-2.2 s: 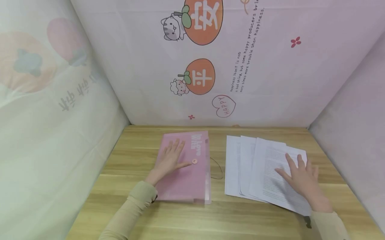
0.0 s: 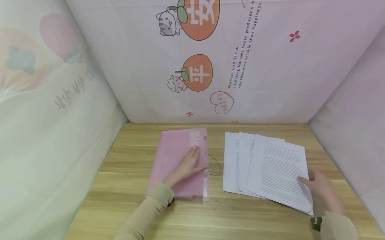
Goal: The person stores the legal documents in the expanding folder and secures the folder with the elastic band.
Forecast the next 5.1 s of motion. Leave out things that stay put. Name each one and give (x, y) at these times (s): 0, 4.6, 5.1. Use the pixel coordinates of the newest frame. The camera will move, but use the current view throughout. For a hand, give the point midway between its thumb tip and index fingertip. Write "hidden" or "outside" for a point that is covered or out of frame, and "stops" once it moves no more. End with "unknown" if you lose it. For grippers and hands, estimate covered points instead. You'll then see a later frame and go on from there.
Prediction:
bundle of printed white documents: (280, 173) (270, 162) (265, 160)
right hand: (308, 173) (300, 169) (291, 168)

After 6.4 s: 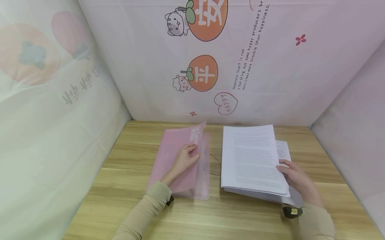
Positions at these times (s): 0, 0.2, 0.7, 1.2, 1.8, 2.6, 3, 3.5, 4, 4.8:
bundle of printed white documents: (252, 157) (250, 157) (246, 156) (238, 154) (230, 155) (223, 157) (219, 158) (216, 161) (213, 158) (204, 157)
right hand: (277, 165) (275, 165) (270, 163) (264, 161) (257, 161) (249, 160) (246, 160) (244, 158) (242, 156) (233, 156)

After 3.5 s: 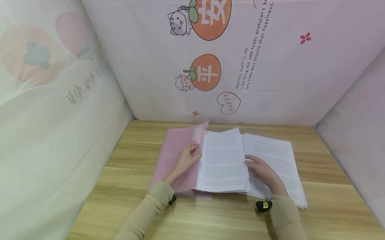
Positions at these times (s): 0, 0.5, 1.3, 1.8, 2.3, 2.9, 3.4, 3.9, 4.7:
bundle of printed white documents: (218, 161) (216, 158) (206, 157) (205, 158) (200, 158) (195, 158) (193, 159) (189, 158) (183, 159)
right hand: (247, 158) (245, 156) (236, 156) (234, 157) (230, 156) (224, 155) (223, 158) (217, 158) (210, 159)

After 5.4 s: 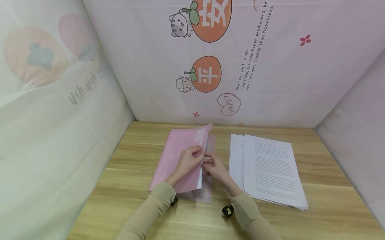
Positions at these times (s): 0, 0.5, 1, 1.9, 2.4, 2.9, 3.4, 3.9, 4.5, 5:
right hand: (207, 160) (215, 161) (234, 160) (271, 162) (283, 165) (290, 168) (295, 170) (299, 171) (300, 174) (298, 177)

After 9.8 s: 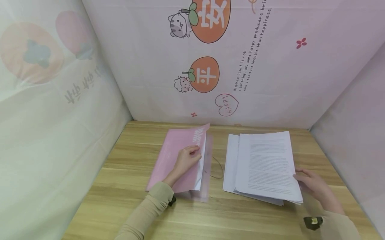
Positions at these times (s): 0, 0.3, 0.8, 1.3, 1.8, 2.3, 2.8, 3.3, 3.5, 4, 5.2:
bundle of printed white documents: (266, 165) (263, 164) (254, 161) (246, 161) (239, 160) (234, 161) (231, 161) (230, 160) (229, 160) (228, 160) (222, 162)
right hand: (298, 173) (294, 171) (283, 169) (273, 169) (266, 168) (263, 168) (260, 167) (258, 166) (257, 166) (257, 167) (250, 167)

